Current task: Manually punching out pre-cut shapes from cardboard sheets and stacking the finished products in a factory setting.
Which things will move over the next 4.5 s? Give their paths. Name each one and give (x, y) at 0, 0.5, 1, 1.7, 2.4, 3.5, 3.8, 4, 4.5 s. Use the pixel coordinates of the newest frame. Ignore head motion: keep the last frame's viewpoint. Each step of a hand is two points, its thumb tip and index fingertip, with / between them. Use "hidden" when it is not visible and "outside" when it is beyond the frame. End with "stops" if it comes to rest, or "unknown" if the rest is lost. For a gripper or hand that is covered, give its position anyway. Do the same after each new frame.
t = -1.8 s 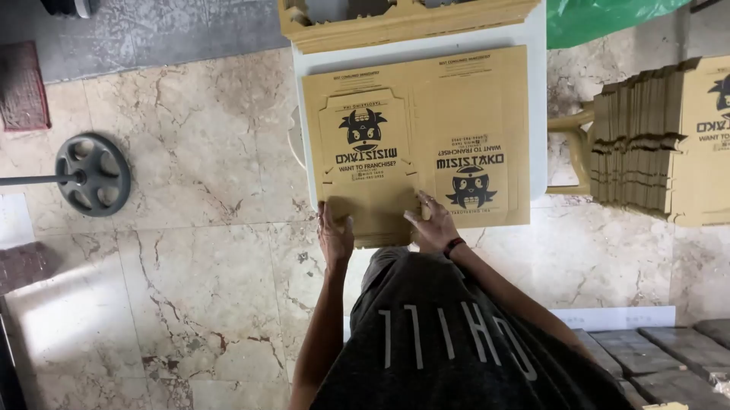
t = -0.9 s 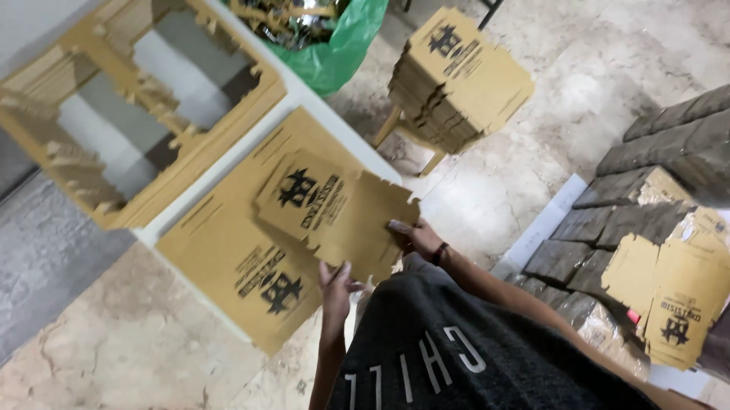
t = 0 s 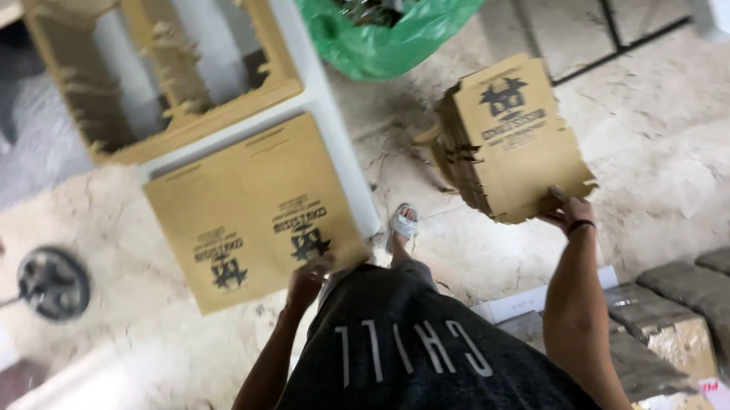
die-cut printed cardboard box blank: (519, 139) (539, 161) stops
cardboard sheet with two printed logos: (257, 212) (257, 212) (251, 214) (242, 220) (236, 222) (258, 235) stops
left hand: (329, 270)/(328, 259) (222, 297)/(197, 297) (196, 284)/(193, 279) (191, 286)/(190, 286) (182, 286)/(179, 283) (275, 284)/(267, 268) (337, 286)/(344, 246) (340, 283)/(345, 241) (336, 277)/(345, 239)
right hand: (551, 186)/(560, 190) (399, 235)/(401, 232) (355, 244)/(361, 238) (349, 231)/(367, 232) (335, 251)/(351, 244) (350, 291)/(352, 293) (353, 283)/(362, 295) (347, 283)/(354, 292) (338, 279)/(338, 300)

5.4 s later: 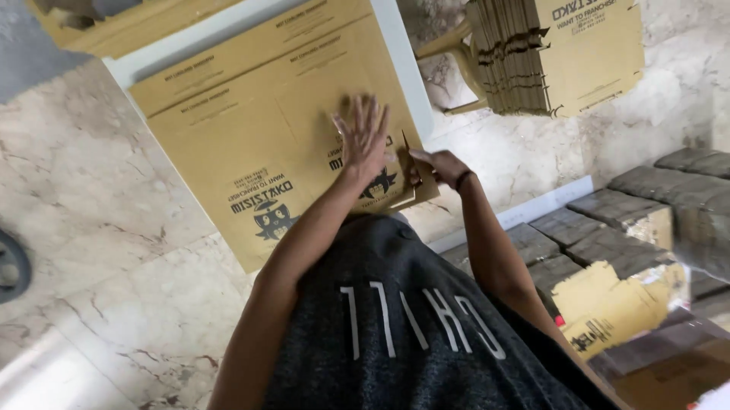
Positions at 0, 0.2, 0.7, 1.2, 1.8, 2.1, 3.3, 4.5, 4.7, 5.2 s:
left hand: (384, 156)/(389, 106) (364, 148)/(381, 105) (373, 138)/(380, 109) (380, 114)/(352, 67) (377, 127)/(363, 72) (369, 132)/(368, 76) (380, 125)/(390, 95) (345, 45)/(365, 35) (358, 52)/(357, 43) (380, 62)/(367, 44)
right hand: (407, 150)/(416, 165) (394, 142)/(407, 166) (389, 116)/(388, 135) (395, 127)/(401, 150) (404, 116)/(400, 140) (394, 113)/(394, 137) (397, 64)/(405, 91) (360, 33)/(371, 54) (362, 42)/(363, 58) (363, 40)/(370, 59)

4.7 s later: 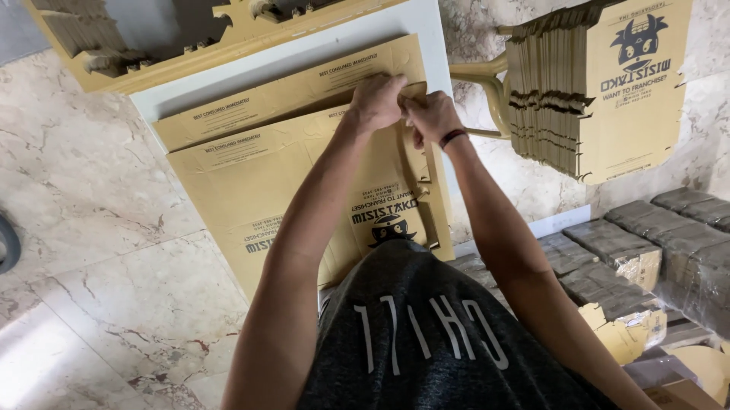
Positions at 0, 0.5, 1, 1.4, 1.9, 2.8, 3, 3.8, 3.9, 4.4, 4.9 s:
cardboard sheet with two printed logos: (319, 187) (320, 184) (316, 186) (316, 195) (317, 192) (328, 196) (332, 200) (328, 198) (327, 202) (324, 206) (318, 217)
left hand: (397, 106)/(398, 98) (419, 122)/(408, 101) (368, 102)/(388, 86) (347, 96)/(360, 96) (329, 97)/(333, 100) (326, 102)/(334, 100) (334, 102)/(336, 96) (323, 274)/(312, 243) (328, 277)/(314, 245) (320, 271)/(330, 225) (293, 257)/(325, 226)
right hand: (405, 103)/(404, 120) (408, 107)/(412, 125) (425, 105)/(423, 108) (398, 100)/(394, 101) (398, 108)/(398, 114) (406, 113)/(407, 116) (405, 109)/(405, 115) (424, 252)/(418, 247) (381, 270)/(375, 262) (341, 271)/(344, 267) (322, 279)/(331, 284)

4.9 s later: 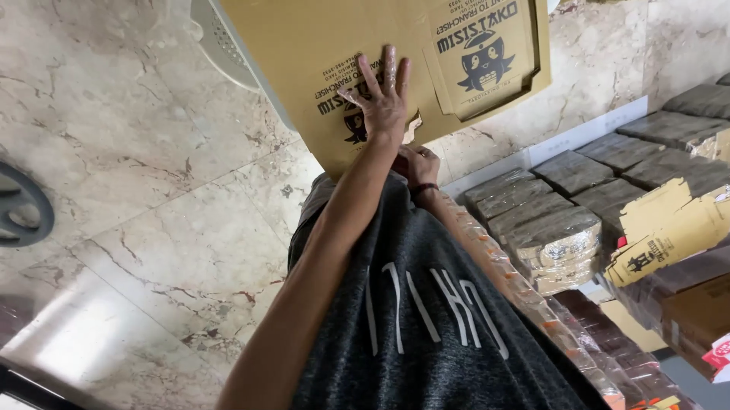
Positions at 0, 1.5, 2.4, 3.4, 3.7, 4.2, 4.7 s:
cardboard sheet with two printed logos: (394, 55) (398, 15) (391, 20) (370, 15) (391, 12) (385, 15) (383, 10)
left hand: (371, 103)/(407, 57) (320, 114)/(334, 128) (297, 103)/(322, 112) (284, 94)/(312, 108) (292, 86)/(316, 97) (273, 82)/(302, 92) (264, 74)/(294, 81)
right hand: (396, 150)/(408, 152) (360, 157)/(379, 174) (298, 110)/(338, 112) (278, 94)/(324, 100) (298, 89)/(337, 95) (301, 90)/(326, 97) (273, 62)/(276, 61)

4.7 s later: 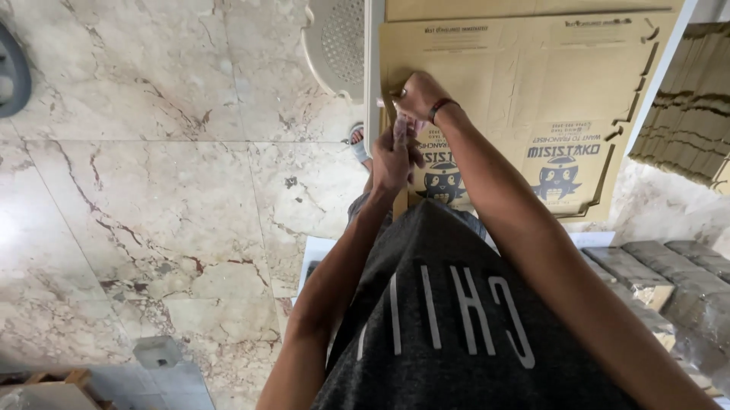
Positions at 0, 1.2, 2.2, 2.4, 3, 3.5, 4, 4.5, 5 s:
cardboard sheet with two printed logos: (516, 116) (508, 120) (516, 121) (516, 112) (511, 110) (518, 111) (522, 106) stops
left hand: (399, 120)/(415, 133) (418, 205)/(417, 207) (509, 116)/(497, 66) (488, 112)/(486, 56) (468, 114)/(483, 54) (477, 114)/(487, 54) (464, 124)/(485, 63) (458, 119)/(487, 64) (467, 121)/(493, 62)
right hand: (387, 98)/(389, 98) (507, 179)/(514, 186) (509, 175)/(496, 182) (521, 161)/(507, 174) (506, 154)/(486, 161) (516, 144)/(509, 163) (518, 138)/(504, 165) (527, 137)/(513, 150) (517, 147)/(505, 166)

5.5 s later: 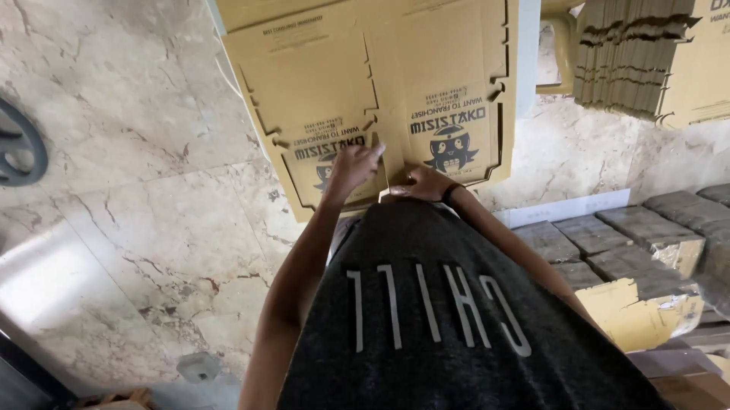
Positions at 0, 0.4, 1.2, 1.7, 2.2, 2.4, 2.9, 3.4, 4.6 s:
cardboard sheet with two printed logos: (379, 100) (379, 111) (377, 109) (378, 106) (374, 106) (380, 102) (377, 104) (383, 100) (380, 116)
left hand: (380, 148)/(369, 151) (390, 117)/(384, 130) (393, 110)/(411, 122) (405, 113)/(412, 140) (388, 110)/(399, 140) (367, 117)/(381, 126) (381, 117)/(399, 140) (378, 83)/(379, 104) (293, 62)/(278, 36)
right hand: (391, 198)/(413, 196) (406, 128)/(420, 151) (398, 115)/(417, 138) (378, 108)/(414, 123) (381, 108)/(411, 128) (388, 101)/(409, 124) (367, 110)/(390, 111) (371, 105)/(388, 107) (368, 221)/(366, 198)

